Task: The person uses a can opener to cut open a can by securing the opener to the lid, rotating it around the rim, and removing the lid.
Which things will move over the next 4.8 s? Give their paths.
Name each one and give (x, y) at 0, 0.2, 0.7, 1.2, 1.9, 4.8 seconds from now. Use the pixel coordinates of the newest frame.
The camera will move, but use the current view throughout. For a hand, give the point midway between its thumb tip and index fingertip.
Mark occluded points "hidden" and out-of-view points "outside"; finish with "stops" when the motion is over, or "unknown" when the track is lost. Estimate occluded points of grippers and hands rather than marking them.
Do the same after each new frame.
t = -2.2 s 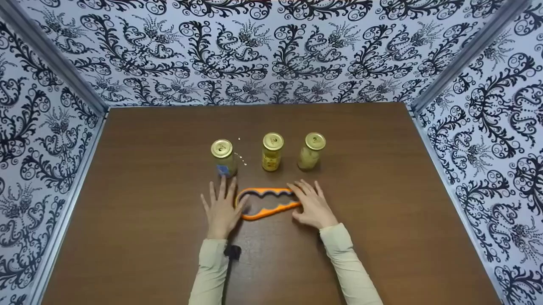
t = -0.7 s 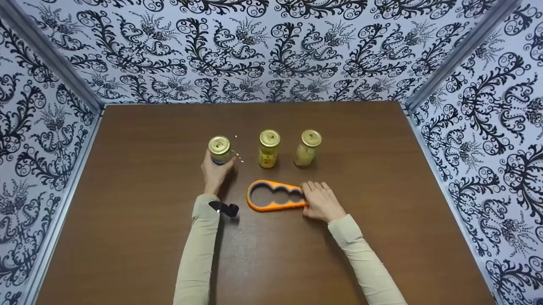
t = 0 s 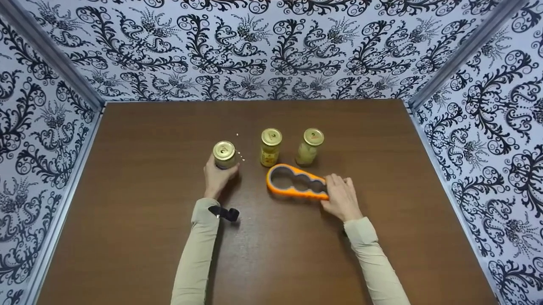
orange jar opener: (299, 183) (303, 180) (305, 170) (292, 166) (274, 171) (291, 181)
glass jar with blue label: (226, 160) (229, 163) (246, 168) (265, 179) (276, 184) hidden
gold jar lid: (224, 151) (227, 153) (245, 160) (267, 171) (278, 175) (294, 180)
left hand: (233, 161) (236, 164) (251, 170) (271, 183) (282, 189) unknown
right hand: (326, 192) (331, 189) (336, 182) (324, 178) (305, 181) (330, 176)

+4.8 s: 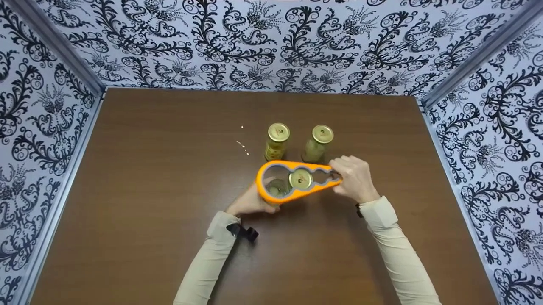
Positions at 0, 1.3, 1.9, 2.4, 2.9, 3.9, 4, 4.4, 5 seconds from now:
orange jar opener: (297, 180) (318, 184) (314, 189) (311, 192) (309, 194) (302, 196) (303, 197) (300, 198) (294, 195)
glass jar with blue label: hidden (248, 164) (238, 149) (234, 143) stops
gold jar lid: (300, 180) (320, 185) (315, 190) (313, 192) (310, 194) (304, 197) (305, 198) (302, 199) (296, 195)
right hand: (338, 177) (352, 193) (348, 198) (344, 201) (342, 202) (336, 205) (336, 205) (333, 205) (329, 202)

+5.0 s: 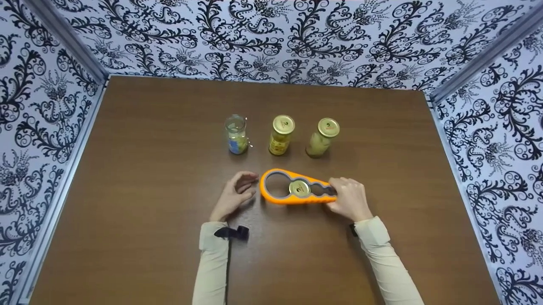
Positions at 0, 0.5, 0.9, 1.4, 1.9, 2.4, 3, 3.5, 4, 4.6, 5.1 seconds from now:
orange jar opener: (298, 188) (292, 187) (287, 187) (284, 180) (283, 172) (296, 173) (314, 172) (316, 174) (318, 174) (314, 175) (312, 176)
gold jar lid: (300, 189) (294, 187) (289, 187) (285, 180) (284, 173) (277, 171) (267, 161) (262, 159) (255, 161) (250, 167) hidden
left hand: (256, 187) (265, 193) (277, 191) (278, 178) (278, 172) (269, 168) (263, 158) (264, 157) (262, 161) (252, 169) (248, 169)
right hand: (332, 197) (327, 194) (323, 193) (319, 185) (316, 181) (326, 183) (342, 186) (345, 188) (346, 189) (343, 188) (341, 190)

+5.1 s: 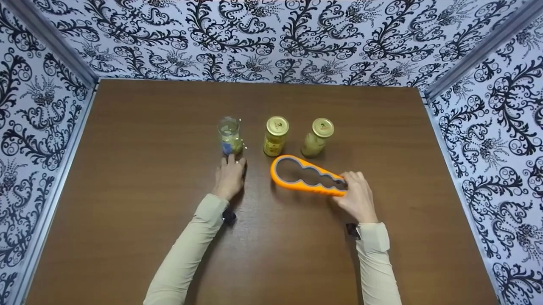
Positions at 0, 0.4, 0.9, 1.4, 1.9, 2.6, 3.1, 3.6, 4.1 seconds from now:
orange jar opener: (308, 176) (310, 178) (314, 176) (316, 177) (321, 176) (326, 168) (327, 146) (296, 149) (291, 154)
glass jar with yellow label: (274, 141) (274, 141) (274, 141) (274, 140) (276, 137) (274, 142) (283, 151) (287, 163) (289, 165)
gold jar lid: (277, 125) (277, 125) (277, 125) (277, 125) (277, 126) (276, 131) (286, 142) (292, 153) (294, 154)
left hand: (243, 171) (243, 172) (256, 165) (274, 148) (281, 143) (280, 150) (289, 158) (293, 167) (293, 172)
right hand: (337, 190) (339, 190) (344, 190) (345, 191) (349, 191) (354, 186) (352, 166) (330, 163) (325, 167)

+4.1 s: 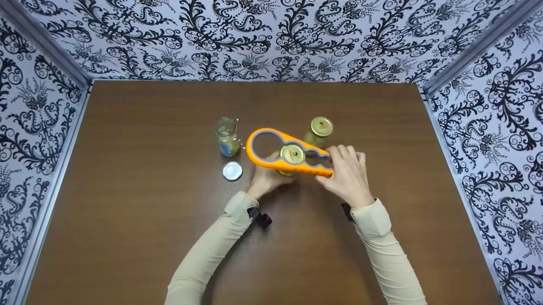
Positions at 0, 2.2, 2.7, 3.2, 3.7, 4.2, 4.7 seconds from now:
orange jar opener: (289, 154) (300, 172) (306, 180) (313, 181) (312, 183) (311, 186) (308, 192)
glass jar with yellow label: (288, 165) (282, 170) (274, 149) (270, 141) stops
gold jar lid: (293, 154) (307, 169) (312, 177) (319, 179) (317, 182) (316, 186) (313, 191)
left hand: (292, 172) (288, 171) (280, 158) (276, 153) (278, 145) (275, 139) (268, 145)
right hand: (324, 167) (331, 163) (338, 173) (343, 177) (340, 181) (338, 186) (335, 192)

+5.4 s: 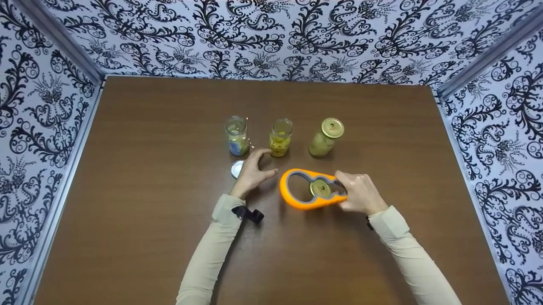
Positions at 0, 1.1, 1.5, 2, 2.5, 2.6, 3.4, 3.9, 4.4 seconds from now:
orange jar opener: (315, 189) (304, 174) (296, 173) (292, 173) (292, 174) (294, 173) (309, 169) (318, 168) (322, 168)
gold jar lid: (320, 189) (309, 176) (300, 174) (296, 174) (294, 175) (294, 175) (286, 164) (280, 169) hidden
left hand: (276, 163) (293, 172) (289, 173) (293, 171) (290, 172) (290, 172) (291, 166) (288, 170) (288, 176)
right hand: (341, 192) (329, 183) (320, 179) (317, 179) (319, 180) (320, 181) (334, 183) (340, 184) (343, 185)

